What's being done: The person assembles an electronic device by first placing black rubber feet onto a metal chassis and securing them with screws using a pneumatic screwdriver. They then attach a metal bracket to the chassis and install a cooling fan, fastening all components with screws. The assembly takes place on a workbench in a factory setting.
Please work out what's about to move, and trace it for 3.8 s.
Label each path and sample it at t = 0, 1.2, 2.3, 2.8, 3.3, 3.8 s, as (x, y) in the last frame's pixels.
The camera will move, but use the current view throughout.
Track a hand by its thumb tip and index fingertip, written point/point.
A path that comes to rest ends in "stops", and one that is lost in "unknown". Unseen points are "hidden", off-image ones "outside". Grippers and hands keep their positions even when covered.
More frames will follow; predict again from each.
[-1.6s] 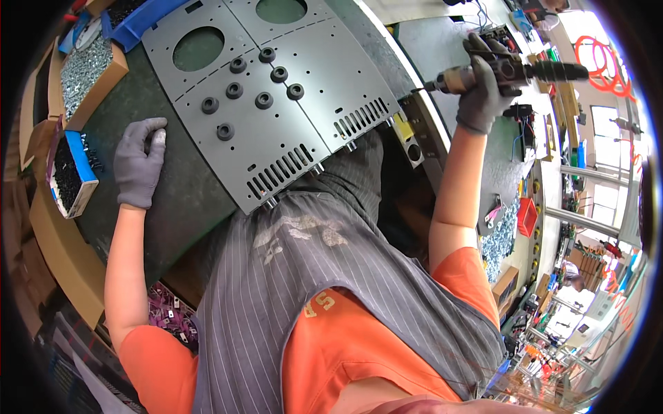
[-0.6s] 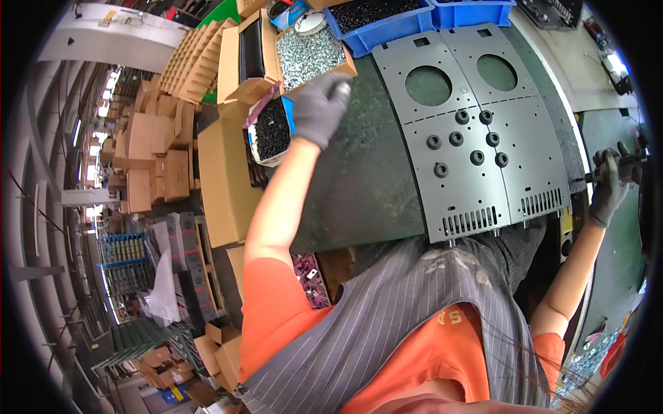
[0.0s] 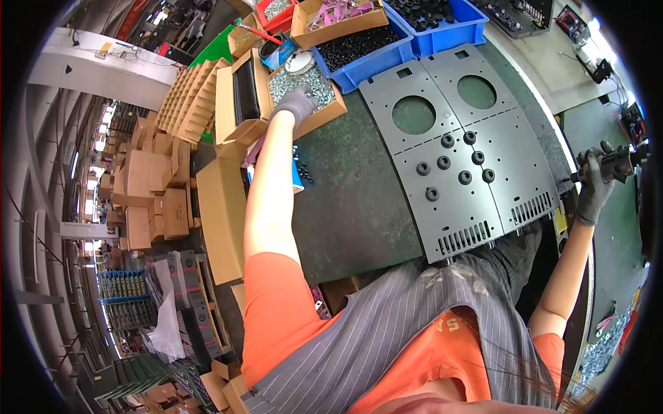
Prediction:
pneumatic screwdriver: (611, 166) (614, 162) (563, 196) (540, 210) (551, 159) (497, 103)
handful of silver screws: (309, 100) (273, 96) (429, 224) (434, 230) (419, 210) hidden
black rubber foot: (423, 169) (423, 169) (423, 169) (423, 169) (423, 169) (391, 145)
left hand: (313, 99)/(307, 92) (266, 90)/(263, 86) (432, 199)/(450, 193) (438, 206)/(460, 200) (433, 200)/(439, 192) (398, 154)/(393, 140)
right hand: (591, 156)/(600, 142) (589, 155)/(598, 139) (560, 208)/(551, 153) (515, 222)/(515, 153) (556, 161)/(533, 124) (473, 114)/(463, 83)

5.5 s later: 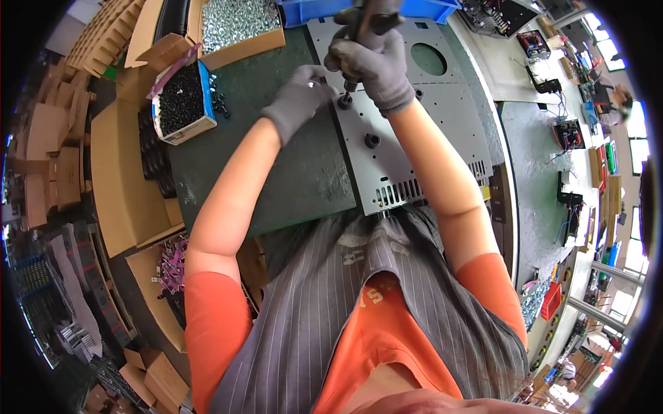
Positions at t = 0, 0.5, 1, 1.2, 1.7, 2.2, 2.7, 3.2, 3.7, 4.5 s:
pneumatic screwdriver: (368, 26) (509, 104) (530, 139) (531, 130) (507, 80) (461, 41) (450, 37) (534, 100) (551, 147) (517, 100)
handful of silver screws: hidden (349, 144) (371, 156) (379, 161) hidden hidden hidden (372, 135) (390, 144) hidden
left hand: (331, 87)/(326, 83) (360, 113)/(374, 113) (380, 128)/(399, 127) (392, 136)/(411, 137) (393, 95)/(392, 84) (404, 101)/(399, 93) (376, 52)/(381, 51) (381, 107)/(391, 105) (401, 117)/(416, 117) (404, 92)/(403, 76)
right hand: (340, 48)/(346, 17) (492, 112)/(485, 60) (510, 150)/(519, 98) (528, 142)/(519, 93) (493, 73)/(490, 55) (430, 47)/(432, 35) (423, 43)/(423, 29) (515, 107)/(512, 62) (526, 152)/(534, 104) (524, 96)/(519, 80)

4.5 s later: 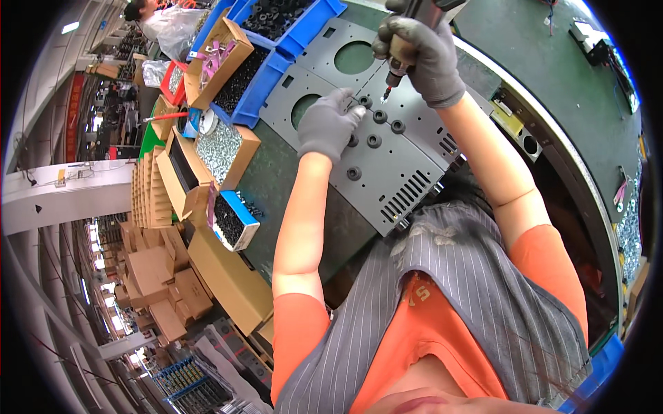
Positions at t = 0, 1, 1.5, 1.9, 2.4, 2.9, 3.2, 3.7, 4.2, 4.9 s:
pneumatic screwdriver: (412, 29) (322, 34) (370, 18) (395, 88) (394, 109) (479, 41) (489, 14) outside outside (478, 31)
handful of silver screws: hidden (319, 119) (330, 175) (359, 189) (370, 190) hidden hidden hidden hidden hidden
black rubber foot: (380, 117) (380, 117) (380, 117) (380, 117) (380, 117) (377, 118) (387, 85) (401, 58) stops
left hand: (354, 108)/(345, 94) (318, 99)/(327, 91) (318, 159)/(327, 144) (347, 166)/(357, 148) (355, 163)/(383, 160) (384, 131)/(378, 115) (388, 90)/(382, 84) (405, 58)/(402, 56) (407, 57)/(405, 53) (362, 46)/(364, 39)
right hand: (404, 21)/(396, 6) (317, 67)/(314, 49) (343, 54)/(332, 21) (396, 112)/(348, 56) (386, 142)/(350, 81) (491, 28)/(454, 5) (478, 9)/outside outside (376, 8)/outside (459, 64)/(435, 23)

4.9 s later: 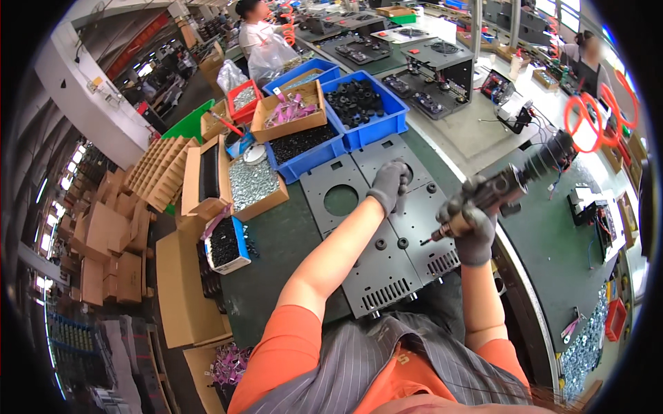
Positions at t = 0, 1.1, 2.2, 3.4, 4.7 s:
pneumatic screwdriver: (492, 195) (463, 264) (540, 220) (509, 232) (496, 243)
handful of silver screws: hidden (380, 286) hidden (392, 271) hidden
black rubber foot: (380, 244) (380, 244) (380, 244) (380, 244) (425, 273)
black rubber foot: (402, 243) (402, 243) (467, 249) hidden hidden
left hand: (406, 168)/(409, 163) (379, 265)/(397, 267) (468, 254)/(467, 240) (401, 246)/(414, 244) (426, 278)/(426, 265)
right hand: (471, 213)/(468, 179) (453, 275)/(459, 237) (526, 221)/(527, 198) (510, 241)/(502, 197) (482, 248)/(483, 215)

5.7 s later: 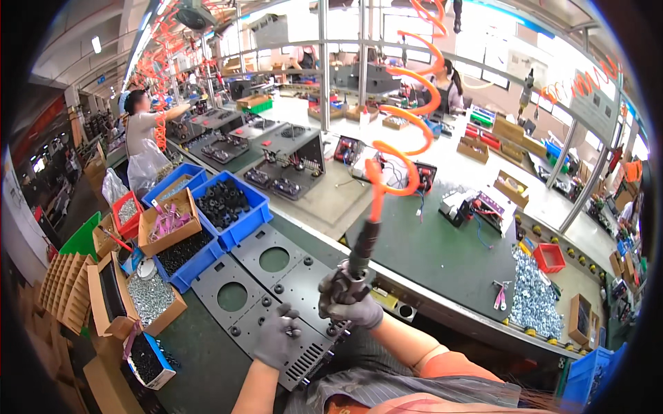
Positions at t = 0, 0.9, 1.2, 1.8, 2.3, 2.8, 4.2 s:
pneumatic screwdriver: (350, 282) (333, 287) (341, 293) (348, 312) (358, 286) (355, 300) (347, 299)
black rubber foot: (262, 322) (262, 322) (262, 322) (262, 322) (265, 320) (324, 344) hidden
left hand: (288, 316)/(291, 307) (277, 332)/(287, 326) (279, 336)/(290, 329) (288, 344)/(305, 339) (273, 324)/(262, 316) (329, 350)/(324, 338) (287, 342)/(297, 335)
right hand: (330, 312)/(324, 283) (311, 311)/(304, 284) (317, 317)/(315, 288) (335, 325)/(328, 303) (360, 281)/(343, 266) (338, 314)/(333, 284) (321, 321)/(320, 297)

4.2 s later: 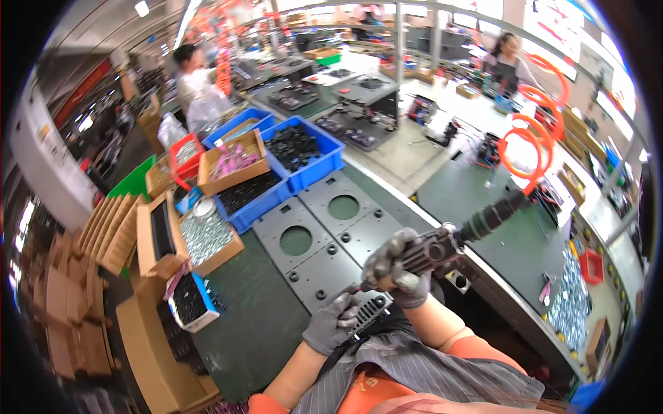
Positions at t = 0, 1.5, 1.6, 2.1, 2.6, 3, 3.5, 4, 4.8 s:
pneumatic screwdriver: (427, 254) (408, 265) (401, 275) (363, 304) (360, 299) (392, 287) (391, 282) (379, 288) (379, 286)
black rubber foot: (320, 295) (319, 296) (325, 315) (335, 334) stops
left hand: (345, 294)/(356, 287) (329, 304)/(319, 291) (336, 324)/(326, 307) (349, 339)/(343, 327) (351, 339)/(344, 330) (226, 228)/(227, 229) (187, 252)/(188, 226) (189, 223)/(181, 211) (194, 304)/(191, 299)
right hand: (397, 272)/(398, 247) (405, 271)/(389, 246) (394, 289)/(378, 260) (333, 330)/(338, 302) (333, 334)/(330, 315) (374, 322)/(364, 293) (377, 310)/(367, 286) (370, 318)/(359, 291) (368, 313)/(358, 290)

